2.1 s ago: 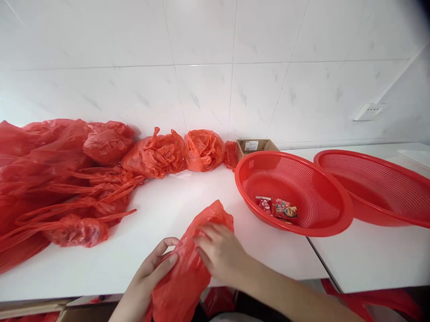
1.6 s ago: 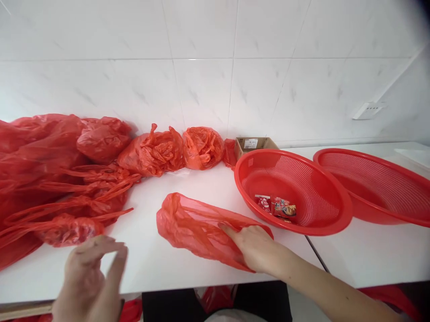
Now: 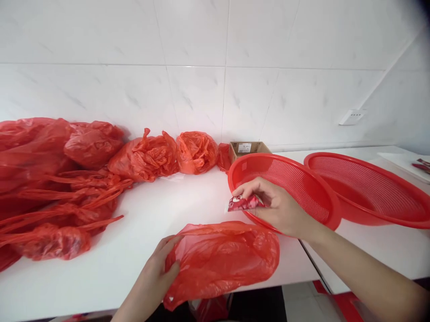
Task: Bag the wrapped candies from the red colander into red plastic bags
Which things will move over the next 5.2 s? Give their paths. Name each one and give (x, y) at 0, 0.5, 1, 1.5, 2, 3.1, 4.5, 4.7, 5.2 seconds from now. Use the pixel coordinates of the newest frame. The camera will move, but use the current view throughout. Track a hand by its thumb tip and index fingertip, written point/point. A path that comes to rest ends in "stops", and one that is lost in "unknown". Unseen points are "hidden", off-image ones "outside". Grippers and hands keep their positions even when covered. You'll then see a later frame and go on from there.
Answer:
red plastic bag: (220, 259) (220, 259) (224, 256) (223, 256) (212, 253) (214, 253) (216, 254) stops
red candy packet with white ends: (245, 203) (237, 222) (213, 256) stops
red candy packet with golden picture: hidden hidden (275, 211) (275, 191) (199, 244) stops
small cream and red candy packet: hidden hidden hidden (275, 219) hidden hidden (232, 203) (232, 201) (235, 202)
left hand: (174, 259)/(187, 235) (178, 256)/(188, 232) (179, 259)/(189, 230) (178, 261)/(182, 239) (173, 267)/(180, 234) (172, 267)/(178, 234) (174, 264)/(178, 238) stops
right hand: (246, 208)/(245, 201) (244, 231)/(237, 234) (270, 209)/(261, 195) (268, 198)/(264, 189) (229, 225)/(222, 210) (261, 208)/(254, 200) (245, 204)/(237, 201) (253, 209)/(240, 206) (256, 212)/(245, 211)

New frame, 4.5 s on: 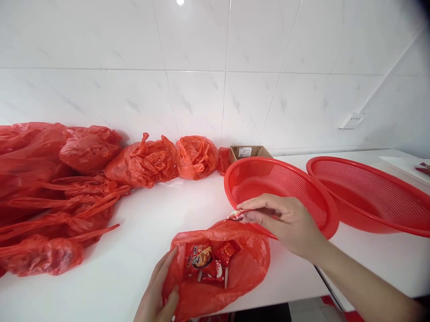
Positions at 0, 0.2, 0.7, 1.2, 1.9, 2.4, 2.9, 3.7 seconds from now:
red plastic bag: (218, 268) (220, 269) (220, 267) (219, 267) (213, 269) (212, 269) (212, 267) (206, 268)
small cream and red candy packet: (236, 215) (236, 213) (239, 213) (229, 222) (225, 209) (225, 212) (228, 221) hidden
left hand: (173, 280)/(177, 250) (172, 279)/(177, 249) (174, 278)/(178, 250) (175, 275)/(179, 250) (178, 267)/(178, 248) (177, 269)/(178, 249) (178, 267)/(177, 248) (156, 285)/(158, 283)
right hand: (250, 215)/(241, 212) (259, 221)/(246, 219) (262, 224)/(250, 224) (249, 229)/(242, 229) (219, 205)/(220, 202) (221, 206)/(218, 207) (220, 217)/(219, 219) (258, 258)/(248, 239)

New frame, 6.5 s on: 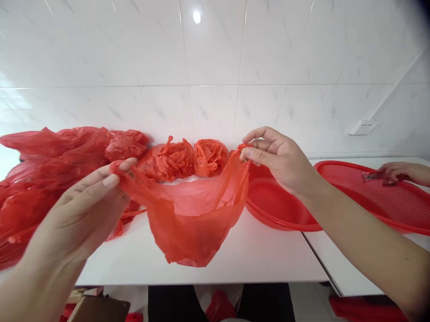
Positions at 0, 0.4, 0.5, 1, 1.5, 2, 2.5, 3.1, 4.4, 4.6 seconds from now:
red plastic bag: (191, 219) (196, 230) (198, 234) (195, 227) (193, 251) (188, 235) (190, 240) (194, 224) (193, 227) (191, 228)
left hand: (129, 174)/(140, 157) (213, 195)/(210, 196) (210, 185)/(203, 200) (203, 211)/(206, 218) (187, 208)/(201, 202) (147, 233)/(152, 244) (173, 223)/(179, 218) (182, 211)/(180, 211) (165, 215)/(164, 221) (159, 217)/(159, 225)
right hand: (246, 151)/(243, 145) (197, 178)/(186, 174) (199, 181)/(187, 172) (206, 194)/(200, 193) (197, 207)/(197, 214) (218, 208)/(220, 218) (204, 223)/(202, 220) (207, 209)/(203, 210) (205, 205)/(210, 216) (206, 207)/(210, 218)

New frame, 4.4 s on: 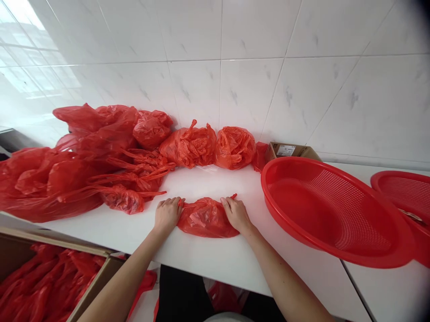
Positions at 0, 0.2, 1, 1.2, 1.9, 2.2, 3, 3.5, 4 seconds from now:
red plastic bag: (207, 218) (205, 219) (213, 224) (174, 245) outside outside outside outside outside
left hand: (181, 200)/(180, 206) (175, 202)/(175, 208) (206, 213)/(205, 210) (163, 226)/(159, 229) outside outside outside unknown
right hand: (222, 199)/(226, 211) (223, 201)/(226, 213) (225, 200)/(227, 202) (224, 204)/(227, 203) (146, 254)/(151, 252) (91, 287)/(88, 286) outside/(82, 310) outside/(86, 309) outside/(86, 309)

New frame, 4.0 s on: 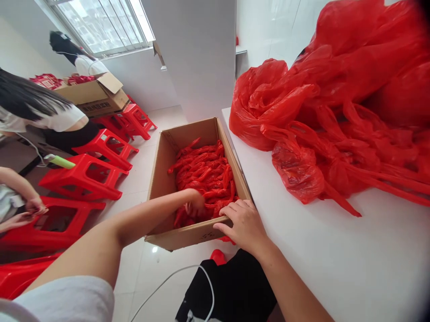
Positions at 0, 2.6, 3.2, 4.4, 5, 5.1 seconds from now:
knotted red bag of candies: hidden (322, 171) (328, 173) (207, 140) hidden hidden
knotted red bag of candies: hidden hidden hidden (342, 157) (354, 162) (350, 162)

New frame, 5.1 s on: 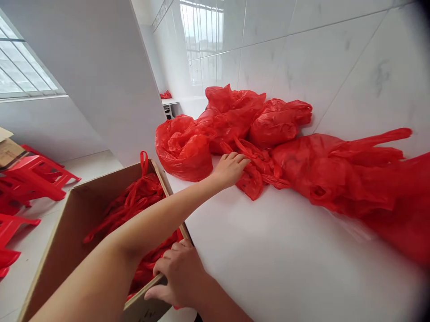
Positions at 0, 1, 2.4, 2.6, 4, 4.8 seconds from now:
knotted red bag of candies: (249, 179) (141, 200) hidden hidden hidden hidden
knotted red bag of candies: hidden (254, 167) (254, 167) (254, 167) (150, 197) hidden
left hand: (241, 170)/(249, 164) (147, 197)/(143, 194) (170, 189)/(165, 193) (212, 188)/(212, 186) (158, 192)/(157, 189) unknown
right hand: (136, 306)/(158, 277) (139, 296)/(157, 278) (138, 302)/(153, 275) (139, 301)/(153, 275) (138, 297)/(156, 277) (138, 296)/(155, 278)

